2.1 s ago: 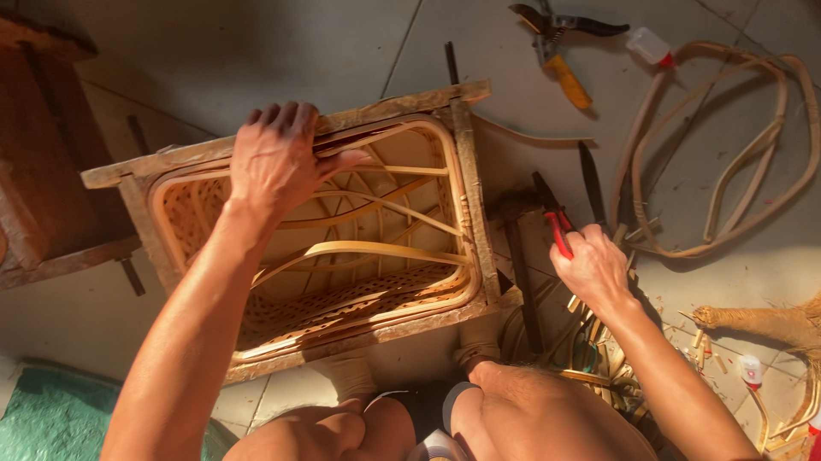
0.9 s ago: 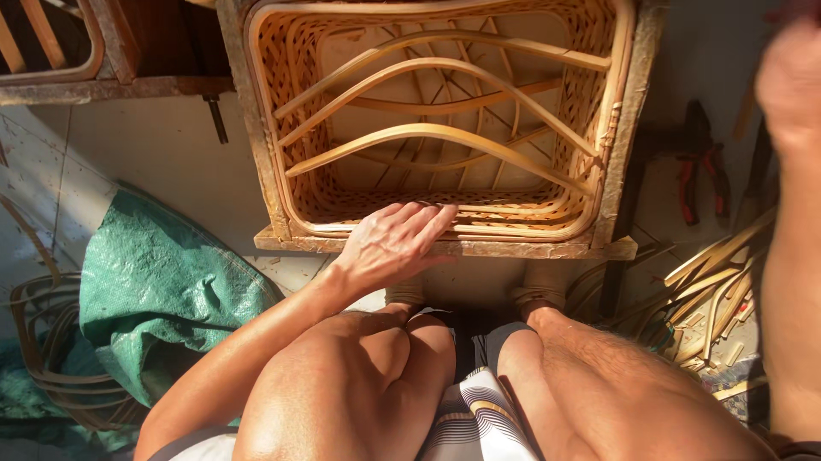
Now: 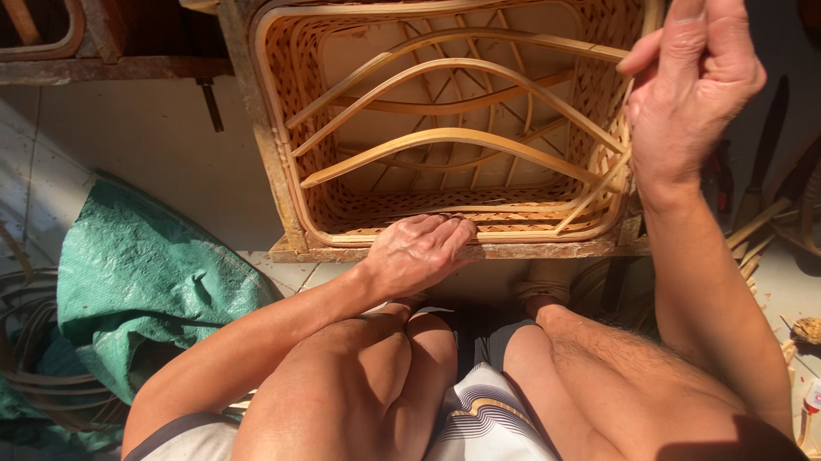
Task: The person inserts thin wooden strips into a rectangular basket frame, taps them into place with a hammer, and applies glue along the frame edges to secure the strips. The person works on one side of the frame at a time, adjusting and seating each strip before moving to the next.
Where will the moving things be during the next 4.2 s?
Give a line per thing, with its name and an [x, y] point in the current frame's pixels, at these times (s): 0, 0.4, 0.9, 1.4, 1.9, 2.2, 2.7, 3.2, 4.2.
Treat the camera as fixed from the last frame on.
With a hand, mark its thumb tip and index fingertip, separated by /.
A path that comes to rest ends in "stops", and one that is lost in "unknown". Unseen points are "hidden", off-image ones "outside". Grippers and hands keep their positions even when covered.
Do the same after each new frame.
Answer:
woven basket in rectangular wooden frame: [449, 122] [492, 107] [447, 109] [452, 104] [439, 90] [429, 84] [426, 103] [417, 109] [422, 128]
hammer with wooden handle: [644, 208] [644, 208] [644, 208] [644, 208] [644, 208] [644, 208] [634, 203] [626, 198] outside
thin wooden strip: [613, 173] [620, 164] [599, 137] [598, 105] [595, 131] [599, 123] [584, 113] [605, 75] [605, 75]
left hand: [472, 260]/[467, 226] [474, 256]/[469, 228] [555, 64]/outside [559, 1]/outside outside outside outside outside [511, 7]/outside
right hand: [689, 1]/outside [648, 29]/outside [598, 22]/outside [585, 22]/outside [584, 29]/outside [576, 31]/outside [556, 29]/outside [645, 176]/[654, 165] outside

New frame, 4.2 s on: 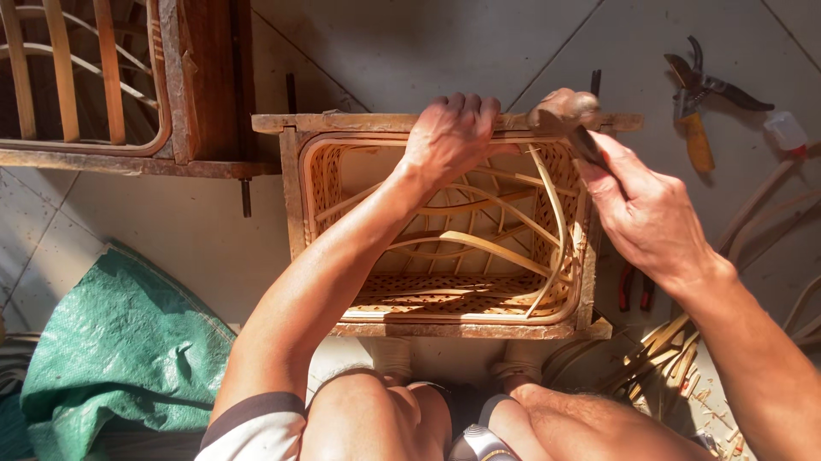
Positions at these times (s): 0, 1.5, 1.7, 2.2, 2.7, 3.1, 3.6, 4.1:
woven basket in rectangular wooden frame: [443, 228] [518, 194] [518, 194] [486, 212] [489, 215] [478, 212] [480, 218] hidden
hammer with wooden handle: [588, 147] [601, 354] stops
thin wooden strip: hidden hidden hidden [705, 358] [692, 359] [572, 254] [566, 256] [563, 227]
left hand: [519, 151]/[482, 106] [506, 235]/[522, 157] [504, 220]/[517, 148] [484, 343]/[490, 281] [483, 331]/[483, 298] [467, 320]/[486, 290] [481, 335]/[479, 305] unknown
right hand: [589, 166]/[591, 125] [712, 375]/[705, 372] [718, 380]/[719, 375] [673, 342]/[674, 328] [736, 296]/[720, 301] [592, 157]/[576, 157] [577, 163]/[568, 141] [552, 172]/[559, 140]

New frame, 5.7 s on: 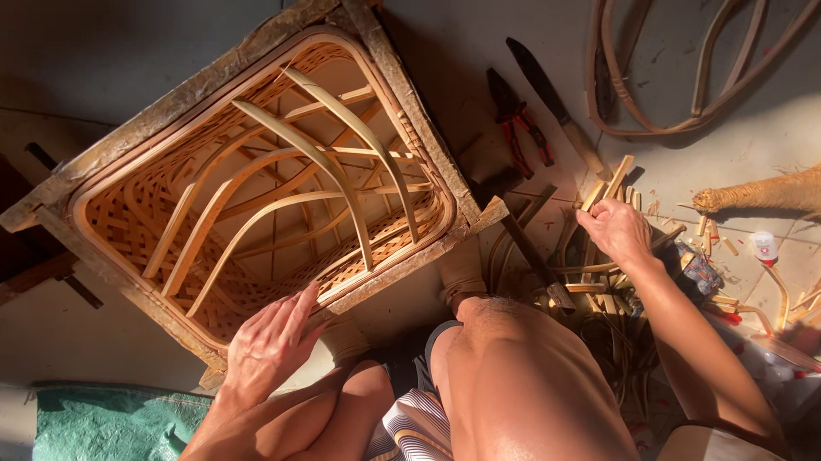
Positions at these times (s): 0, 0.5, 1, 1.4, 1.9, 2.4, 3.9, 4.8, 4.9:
woven basket in rectangular wooden frame: [263, 192] [295, 183] [305, 176] [306, 179] [305, 174] [321, 157] [294, 162] [325, 156] [323, 157]
thin wooden strip: [595, 199] [612, 216] [363, 186] [362, 194] [340, 197] [315, 156] [327, 156] stops
thin wooden strip: hidden hidden hidden hidden hidden hidden [625, 170] [339, 161] [342, 163]
left hand: [323, 324]/[312, 280] [357, 305]/[331, 267] [365, 286]/[358, 265] [361, 296]/[348, 264] [347, 313]/[320, 275] [227, 121]/[198, 83] [324, 308]/[295, 276] [339, 316]/[309, 301] [338, 319]/[309, 305]
right hand: [581, 214]/[595, 216] [584, 134]/[571, 134] [251, 115]/[236, 105] [254, 123]/[240, 105] [246, 123]/[227, 101] [251, 137]/[236, 98] [623, 148]/[638, 143] [240, 140]/[216, 106] [241, 139]/[217, 108]

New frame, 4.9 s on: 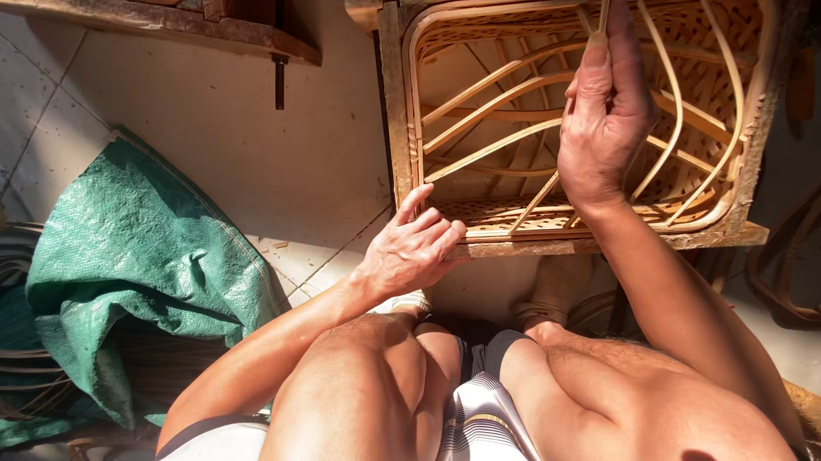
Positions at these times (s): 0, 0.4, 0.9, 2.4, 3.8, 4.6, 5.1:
thin wooden strip: [580, 134] [564, 146] [550, 127] [566, 124] [589, 131] stops
left hand: [462, 258]/[457, 229] [471, 267]/[480, 215] [486, 38]/[520, 3] [477, 237]/[472, 227] [434, 247]/[464, 232] [472, 260]/[485, 221] [466, 263]/[473, 231]
right hand: [590, 54]/[610, 14] [578, 53]/[587, 17] [535, 63]/[541, 29] [657, 324]/[662, 328] [635, 285]/[636, 288] outside [723, 303]/[730, 295]

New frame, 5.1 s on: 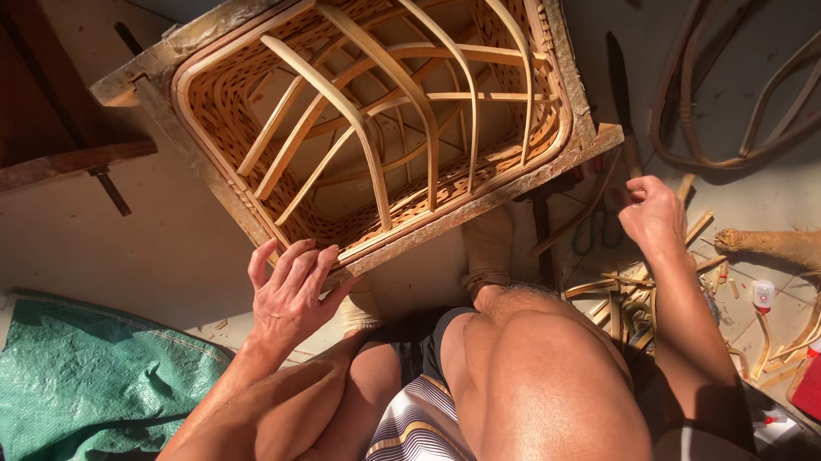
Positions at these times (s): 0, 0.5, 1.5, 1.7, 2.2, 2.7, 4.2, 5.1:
woven basket in rectangular wooden frame: [366, 115] [390, 110] [333, 112] [375, 106] [383, 96] [384, 104] [322, 106] [272, 99]
red-handled pliers: hidden hidden hidden hidden hidden hidden [342, 205] [194, 234]
thin wooden strip: [680, 199] [601, 220] [216, 164] [206, 162] [286, 142] [265, 150] [176, 108] [176, 108]
left hand: [352, 273]/[334, 243] [356, 281]/[332, 254] [278, 213]/[241, 182] [230, 73]/[203, 24] [240, 71]/[248, 38] [223, 93]/[227, 50] [255, 229]/[224, 188] [261, 223]/[216, 185]
right hand: [633, 195]/[637, 184] [584, 131]/[593, 113] [244, 83]/[227, 46] [241, 92]/[215, 45] [252, 85]/[233, 45] [269, 124]/[255, 55] [460, 182]/[419, 149] [347, 181]/[347, 156]

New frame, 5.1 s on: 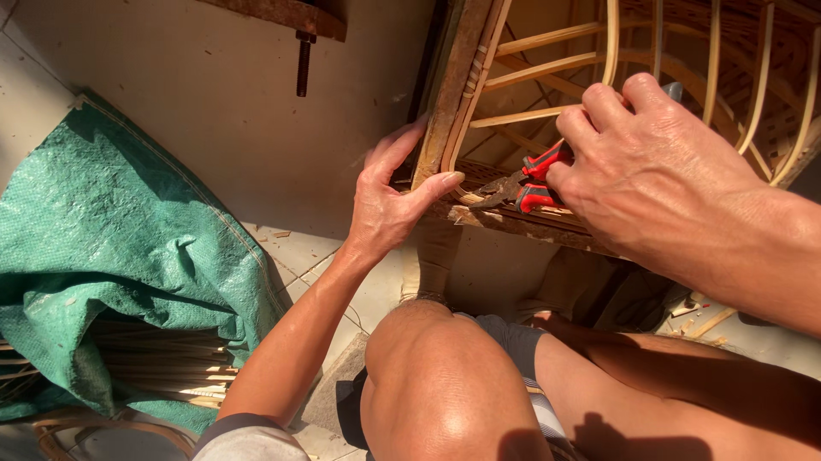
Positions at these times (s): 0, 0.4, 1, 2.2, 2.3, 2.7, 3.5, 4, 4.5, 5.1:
woven basket in rectangular wooden frame: [648, 96] [646, 113] [657, 97] [661, 86] [638, 81] [645, 16] [660, 46] [660, 46] [642, 87] [636, 101]
red-handled pliers: [532, 186] [670, 211] [631, 193] outside outside outside [733, 223] [728, 208] [726, 224] [726, 224]
hammer with wooden handle: [609, 292] [609, 292] [609, 292] [609, 292] [609, 292] [609, 292] [609, 292] [609, 292] [658, 297] [702, 286]
left hand: [456, 179]/[424, 119] [465, 221]/[510, 203] [468, 217]/[519, 201] [421, 180]/[396, 170] [427, 174]/[421, 173] [435, 25]/[399, 9] [453, 29]/outside [477, 191]/[471, 145] [471, 213]/[535, 202] [482, 209]/[533, 201]
right hand: [601, 192]/[614, 170] [727, 229]/[699, 195] [687, 209]/[695, 195] outside outside [805, 53]/[804, 64] [683, 238]/[671, 238] [668, 247]/[687, 237] [630, 294]/[630, 298] [648, 287]/[662, 254]

